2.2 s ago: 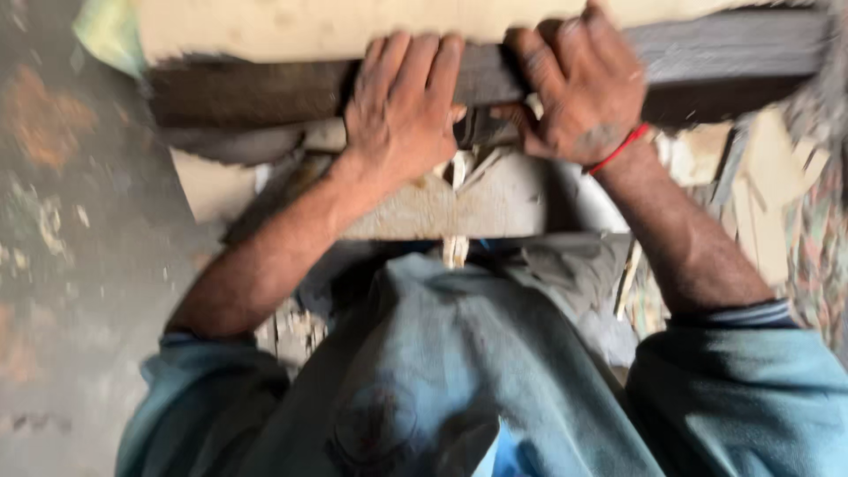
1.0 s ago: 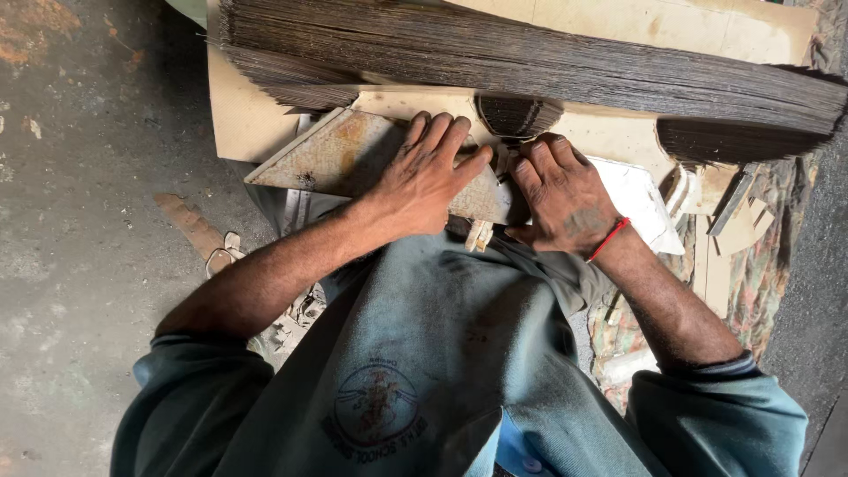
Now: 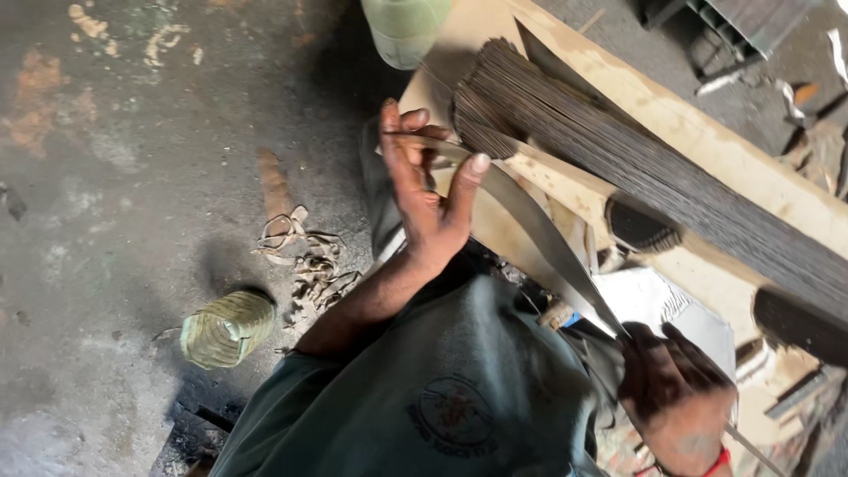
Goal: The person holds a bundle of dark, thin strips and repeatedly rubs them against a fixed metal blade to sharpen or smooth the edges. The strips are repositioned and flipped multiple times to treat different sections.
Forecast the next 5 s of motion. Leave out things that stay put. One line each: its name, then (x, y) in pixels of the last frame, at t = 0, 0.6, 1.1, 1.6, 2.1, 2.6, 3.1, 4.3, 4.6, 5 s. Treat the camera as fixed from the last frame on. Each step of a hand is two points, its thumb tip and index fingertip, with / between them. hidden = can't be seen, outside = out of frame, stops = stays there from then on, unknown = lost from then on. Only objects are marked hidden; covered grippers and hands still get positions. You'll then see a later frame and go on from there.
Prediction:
notched thin metal lamination sheet: (583, 289) (570, 308) (603, 306) (620, 303) (594, 240) (599, 185) (596, 165) (569, 158) (576, 163) (604, 181)
left hand: (474, 164)/(390, 107) (458, 173)/(378, 113) (438, 204)/(429, 160) (403, 168)/(409, 169) (443, 173)/(447, 153) (470, 143)/(440, 100) (462, 137)/(450, 113) (469, 163)/(452, 126) (459, 147)/(443, 130) (441, 112)/(433, 80)
right hand: (630, 375)/(635, 333) (626, 359)/(616, 325) (625, 337)/(622, 304) (684, 371)/(684, 342) (576, 261)/(575, 223) (585, 197)/(599, 174) (585, 181)/(587, 145) (567, 170)/(537, 126) (557, 156)/(537, 120) (582, 178)/(595, 141)

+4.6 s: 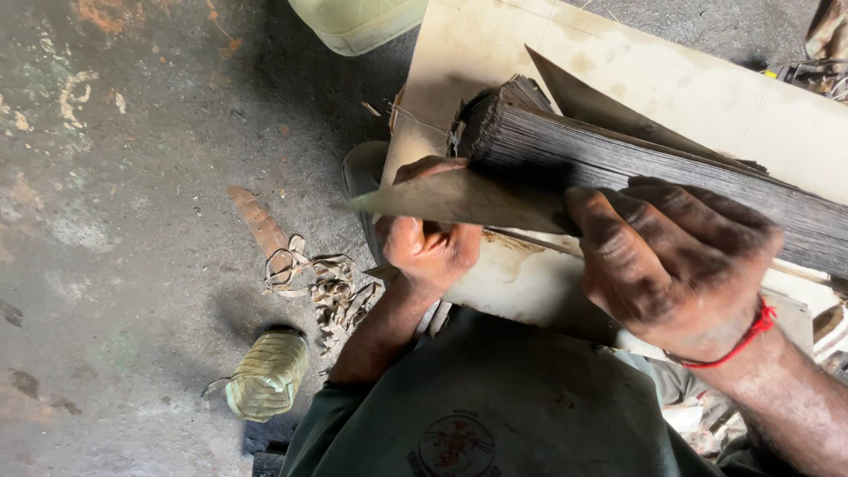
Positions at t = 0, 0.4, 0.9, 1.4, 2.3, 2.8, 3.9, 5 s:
notched thin metal lamination sheet: (636, 223) (659, 215) (719, 244) (707, 234) (664, 229) (738, 279) (750, 297) (755, 287)
left hand: (467, 198)/(444, 189) (439, 178)/(413, 128) (312, 160)/(368, 146) (394, 144)/(379, 123) (729, 231)/(744, 246) (777, 257)/(757, 274) (789, 262)/(771, 273) (806, 261)/(783, 261)
right hand: (606, 212)/(577, 185) (634, 215)/(649, 175) (823, 296)/outside (838, 297)/outside outside unknown

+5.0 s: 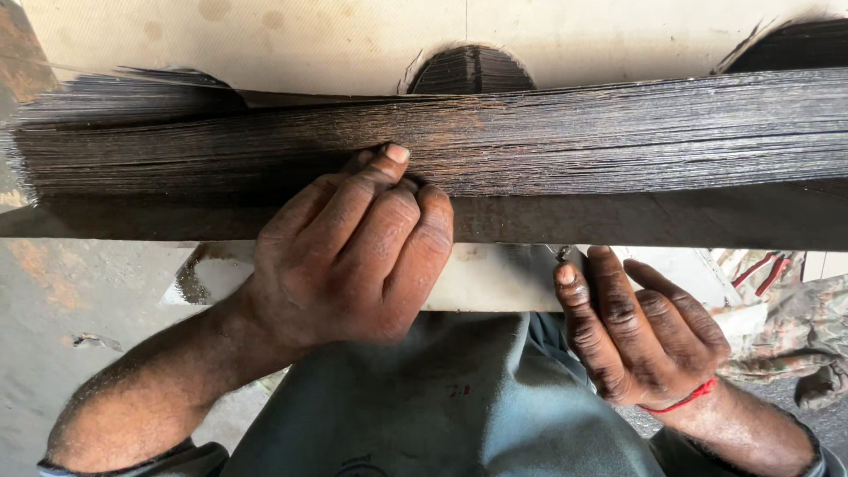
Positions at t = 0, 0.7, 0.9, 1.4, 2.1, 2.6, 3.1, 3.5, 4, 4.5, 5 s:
notched thin metal lamination sheet: (464, 219) (482, 208) (488, 207) (467, 180) hidden hidden hidden hidden hidden hidden hidden
small thin metal tool: (562, 253) (764, 292) outside hidden hidden hidden hidden hidden hidden hidden hidden
left hand: (437, 185)/(426, 190) (444, 175)/(453, 162) (452, 181)/(453, 160) (314, 191)/(248, 99) (302, 191)/(238, 107) (294, 156)/(292, 74) (297, 164)/(307, 89) (334, 154)/(325, 69) (345, 162)/(278, 64) (317, 132)/(357, 128) (393, 313)/(413, 262)
right hand: (576, 287)/(565, 256) (744, 311)/(775, 280) (789, 289)/(826, 268) (757, 233)/(822, 192) (604, 172)/(577, 102) (630, 156)/(592, 92) (661, 143)/(627, 91) (635, 136)/(659, 47) (652, 132)/(663, 44) (524, 250)/(556, 194) (567, 304)/(542, 256)

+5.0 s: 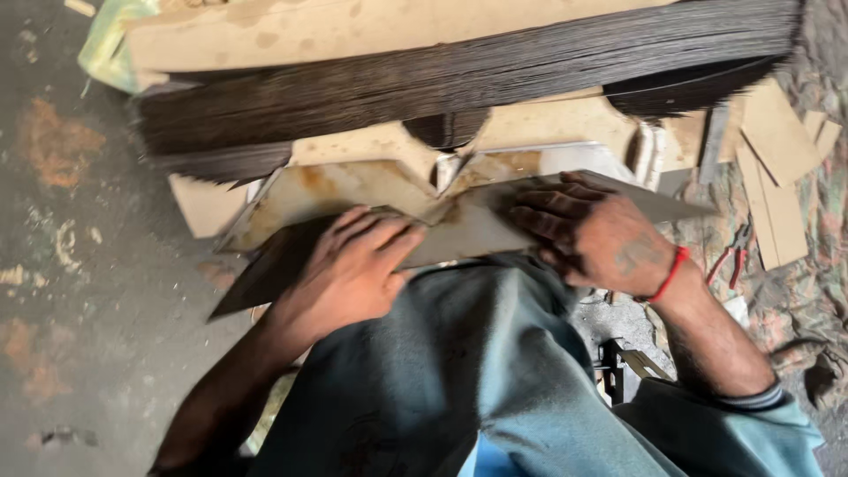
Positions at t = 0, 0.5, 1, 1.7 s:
notched thin metal lamination sheet: (450, 236) (492, 168) (501, 118) (564, 88)
left hand: (403, 277)/(417, 230) (533, 164)/(551, 142) (627, 68)/(642, 53) (694, 69)/(704, 44)
right hand: (546, 250)/(518, 205) (694, 164)/(749, 149) (716, 100)/(749, 98) (720, 99)/(750, 105)

